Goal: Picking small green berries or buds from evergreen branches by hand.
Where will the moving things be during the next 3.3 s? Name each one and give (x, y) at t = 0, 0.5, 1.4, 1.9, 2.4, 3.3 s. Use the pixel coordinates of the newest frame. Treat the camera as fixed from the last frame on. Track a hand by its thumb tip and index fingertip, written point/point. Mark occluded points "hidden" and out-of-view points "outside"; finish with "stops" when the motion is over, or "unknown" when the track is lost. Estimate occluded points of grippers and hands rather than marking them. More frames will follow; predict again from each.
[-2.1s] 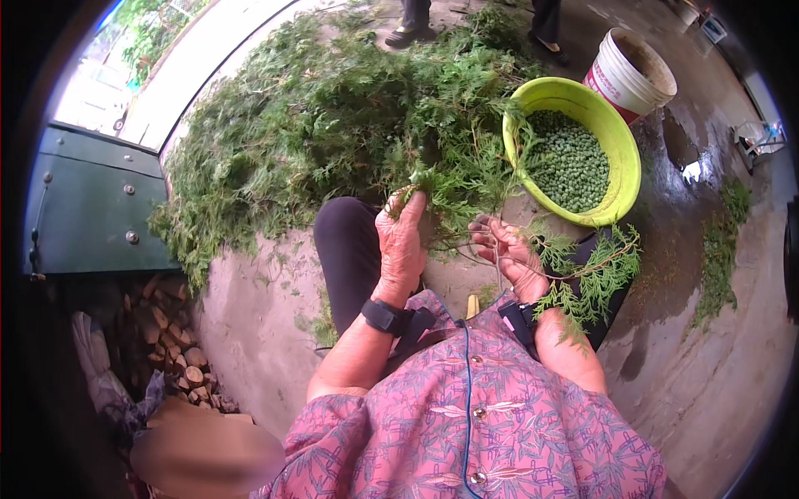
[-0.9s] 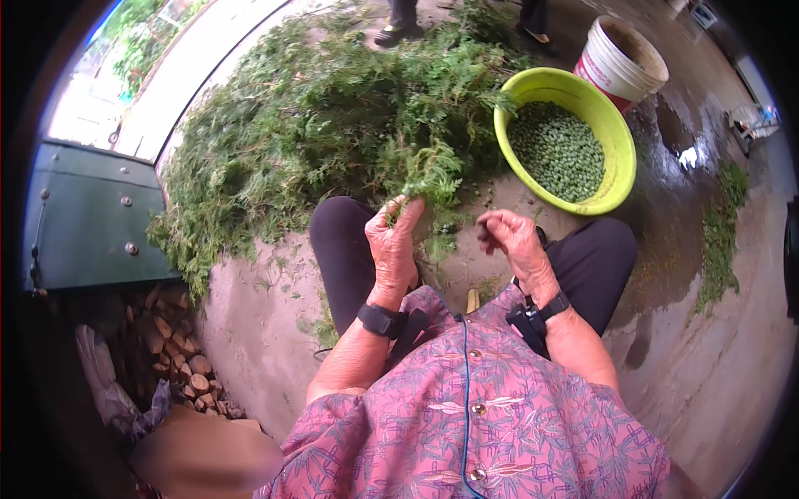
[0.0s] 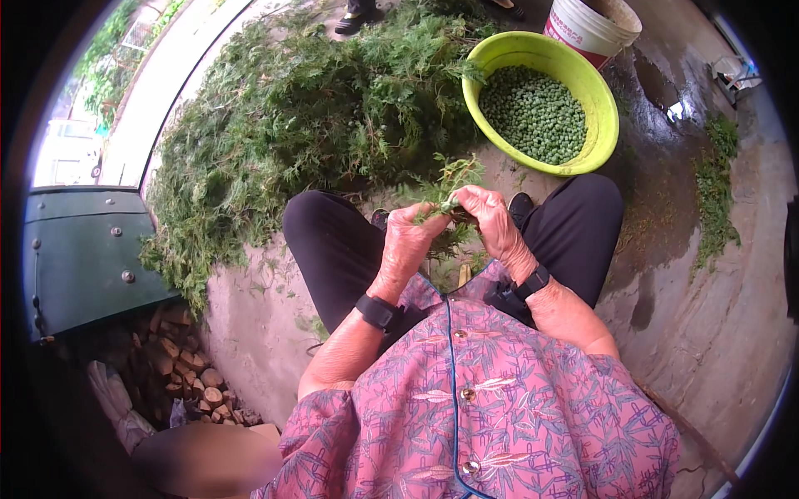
forked evergreen branch: (454, 237) (456, 241) (455, 188) (442, 169) (404, 163) (388, 165)
small evergreen sprig with berries: (442, 205) (439, 216) (423, 234) (390, 192) hidden hidden
left hand: (443, 217)/(445, 217) (449, 223)/(450, 224) (432, 224)/(423, 216) (395, 196)/(382, 179) (413, 198)/(410, 193) (395, 230)/(401, 190)
right hand: (457, 194)/(450, 203) (454, 203)/(445, 208) (443, 214)/(441, 210) (448, 205)/(445, 186) (444, 211)/(432, 197) (452, 211)/(439, 192)

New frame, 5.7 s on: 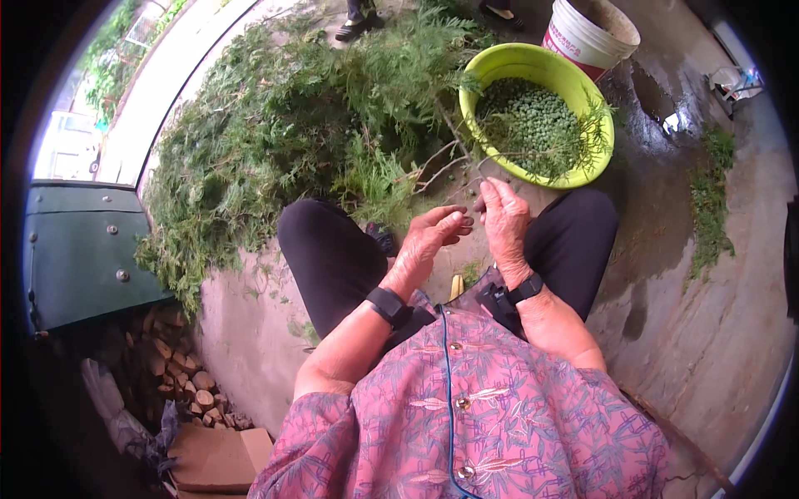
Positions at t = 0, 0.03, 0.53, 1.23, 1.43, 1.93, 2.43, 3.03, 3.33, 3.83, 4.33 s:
forked evergreen branch: (456, 143) (456, 142) (434, 138) (436, 160) (428, 172) (158, 141) hidden hidden hidden hidden hidden
left hand: (459, 216)/(464, 212) (460, 211)/(466, 206) (453, 195)/(455, 192) (452, 208)/(455, 212) (448, 223)/(446, 234) (172, 193)/(179, 191) (246, 199)/(250, 192) (267, 171)/(270, 163) (283, 139)/(287, 133) (318, 77)/(323, 74) (300, 84)/(307, 80)
right hand: (486, 182)/(481, 181) (484, 184)/(480, 182) (456, 205)/(455, 193) (462, 232)/(456, 222) (478, 230)/(473, 224) (478, 211)/(473, 208) (463, 231)/(455, 228) (493, 204)/(485, 196) (483, 209)/(477, 204) (446, 209)/(438, 208) (444, 143)/(440, 141)

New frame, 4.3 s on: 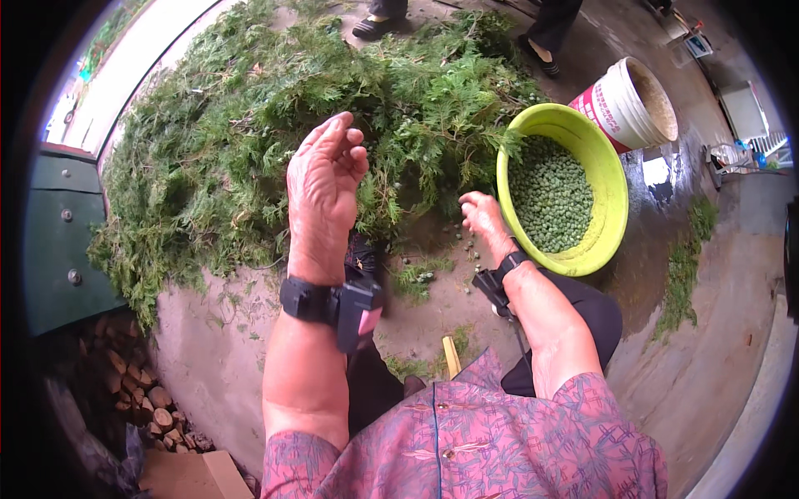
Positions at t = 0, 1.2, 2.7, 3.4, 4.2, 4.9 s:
leafy evergreen branch with berries: hidden (468, 173) (494, 152) (472, 146) (481, 143) (487, 144)
left hand: (334, 124)/(342, 117) (401, 133)/(404, 128) (482, 148)/(482, 145) (480, 151)/(478, 144) (484, 140)/(481, 146) (495, 150)/(493, 146)
right hand: (463, 207)/(459, 202) (477, 170)/(480, 172) (507, 162)/(517, 145) (499, 158)/(499, 137) (519, 145)/(512, 138) (533, 140)/(525, 131)

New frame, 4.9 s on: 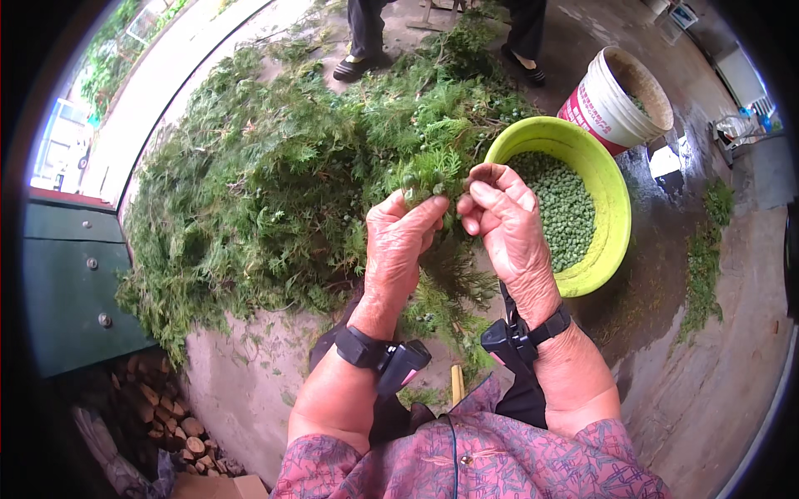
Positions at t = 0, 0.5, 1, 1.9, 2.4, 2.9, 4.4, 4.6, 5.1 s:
leafy evergreen branch with berries: (432, 193) (434, 200) (434, 198) (437, 194) (434, 195) (438, 196) (382, 191) (386, 191) (446, 207)
handful of green berries: hidden hidden (484, 189) hidden hidden (492, 183) (460, 257) (499, 80) hidden
left hand: (440, 199)/(439, 194) (456, 213)/(460, 204) (450, 201)/(446, 203) (443, 198)/(445, 193) (450, 206)/(452, 203) (448, 201)/(447, 198) (375, 174)/(374, 174) (387, 179)/(388, 176) (462, 211)/(458, 198)
right hand: (477, 181)/(472, 171) (456, 198)/(455, 194) (496, 176)/(481, 174) (477, 179)/(474, 175) (455, 195)/(453, 182) (512, 162)/(499, 159) (467, 229)/(462, 224) (541, 147)/(521, 130) (467, 198)/(465, 186)

